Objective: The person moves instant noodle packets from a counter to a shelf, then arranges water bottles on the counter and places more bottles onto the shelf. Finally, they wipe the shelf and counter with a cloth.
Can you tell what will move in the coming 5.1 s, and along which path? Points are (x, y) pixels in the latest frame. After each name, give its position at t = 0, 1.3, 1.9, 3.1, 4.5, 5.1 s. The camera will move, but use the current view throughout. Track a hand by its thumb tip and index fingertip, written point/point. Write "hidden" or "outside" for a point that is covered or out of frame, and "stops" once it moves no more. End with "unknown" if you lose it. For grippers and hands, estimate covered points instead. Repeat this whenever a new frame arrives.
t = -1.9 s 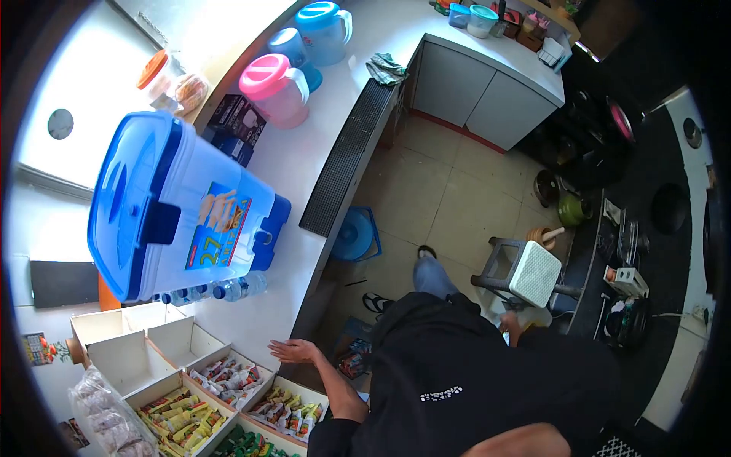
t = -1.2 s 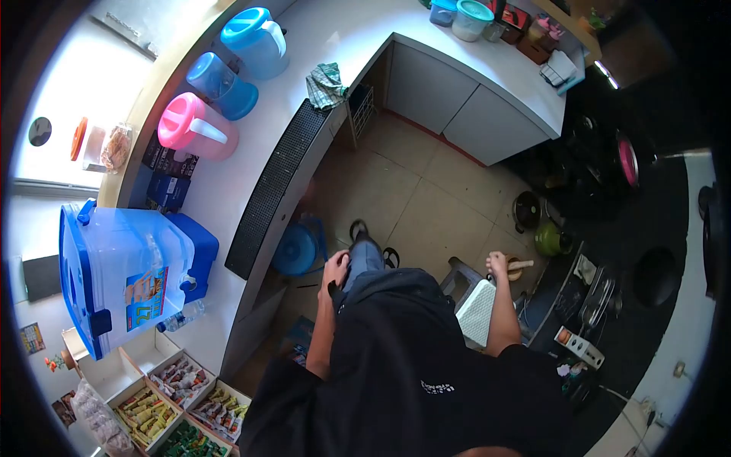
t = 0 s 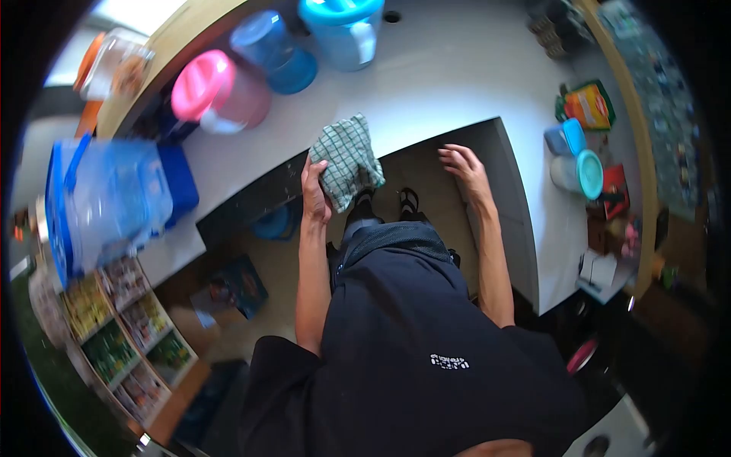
green checked cloth: (347, 160) (220, 371) (153, 306) (79, 247) (83, 271) (107, 229)
left hand: (324, 161)/(328, 144) (215, 374)/(217, 362) (151, 315)/(156, 309) (149, 255)/(138, 257) stops
right hand: (454, 156)/(446, 151) (210, 365)/(211, 354) (149, 307)/(148, 302) (85, 261)/(79, 255) (85, 271)/(85, 268) (108, 238)/(107, 233)

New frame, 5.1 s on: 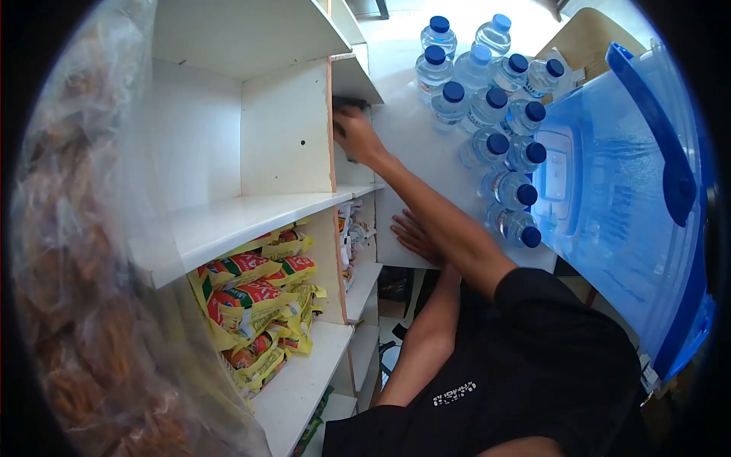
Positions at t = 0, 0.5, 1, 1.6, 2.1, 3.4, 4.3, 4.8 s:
green checked cloth: (348, 114) (351, 155) (348, 108) (334, 131) (360, 170) outside (351, 57) (391, 75)
right hand: (334, 131)/(330, 119) (354, 175)/(343, 172) (351, 123)/(339, 114) (320, 148)/(308, 133) (360, 162)/(355, 163) (315, 8)/outside (350, 74)/(341, 70) (392, 99)/(382, 77)

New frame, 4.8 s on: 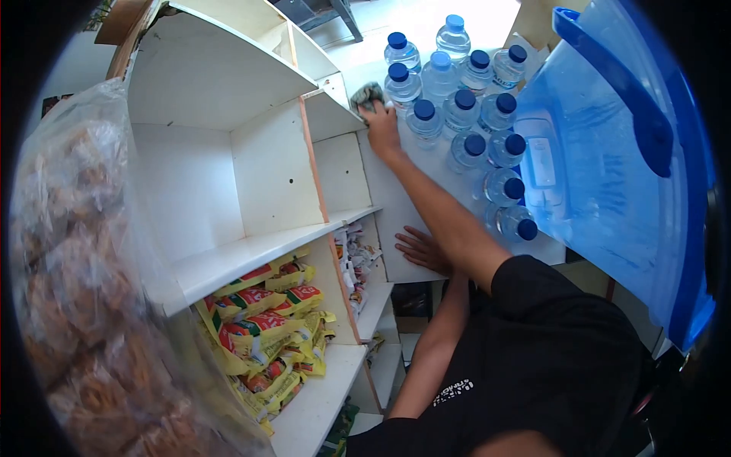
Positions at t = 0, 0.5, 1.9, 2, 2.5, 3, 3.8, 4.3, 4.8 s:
green checked cloth: (368, 98) (386, 176) (555, 232) (545, 237) (585, 233) (616, 211) (581, 238) stops
long black rubber bar mat: hidden (606, 230) (606, 230) (606, 230) (617, 227) (640, 223) (617, 219) (613, 232) (614, 226)
right hand: (374, 122)/(359, 102) (394, 200)/(384, 184) (550, 250)/(549, 236) (541, 254)/(539, 237) (587, 248)/(578, 239) (605, 224)/(612, 203) (558, 252)/(573, 236) stops

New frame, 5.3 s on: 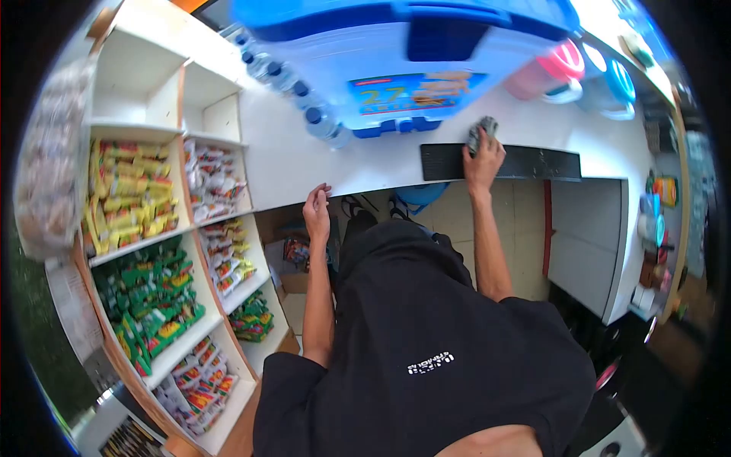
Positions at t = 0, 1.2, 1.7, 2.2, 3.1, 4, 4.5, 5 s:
water bottle with dark blue cap: (328, 128) (251, 124) (120, 89) stops
water bottle with dark blue cap: (310, 97) (310, 97) (310, 97) (310, 97) (313, 103) (147, 77) (130, 108) (130, 114)
left hand: (322, 190)/(325, 184) (281, 161)/(261, 157) (282, 158)/(260, 155) (285, 162)/(264, 158) (276, 159)/(257, 153) (279, 159)/(259, 154) (285, 160)/(261, 157) (284, 165)/(266, 164)
right hand: (467, 149)/(480, 130) (240, 152)/(250, 128) (137, 108)/(142, 78) (133, 110)/(144, 86) (306, 121)/(338, 102) (144, 113)/(154, 83) (137, 125)/(140, 96) (148, 116)/(153, 103)

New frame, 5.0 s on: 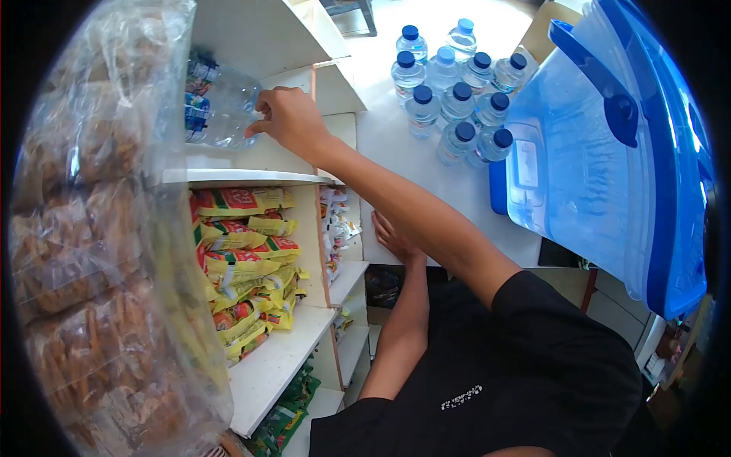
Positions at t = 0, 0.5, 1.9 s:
water bottle with dark blue cap: (457, 142) (457, 142) (394, 145)
right hand: (253, 131)/(261, 111) (418, 165)/(463, 154) (359, 165)/(373, 147)

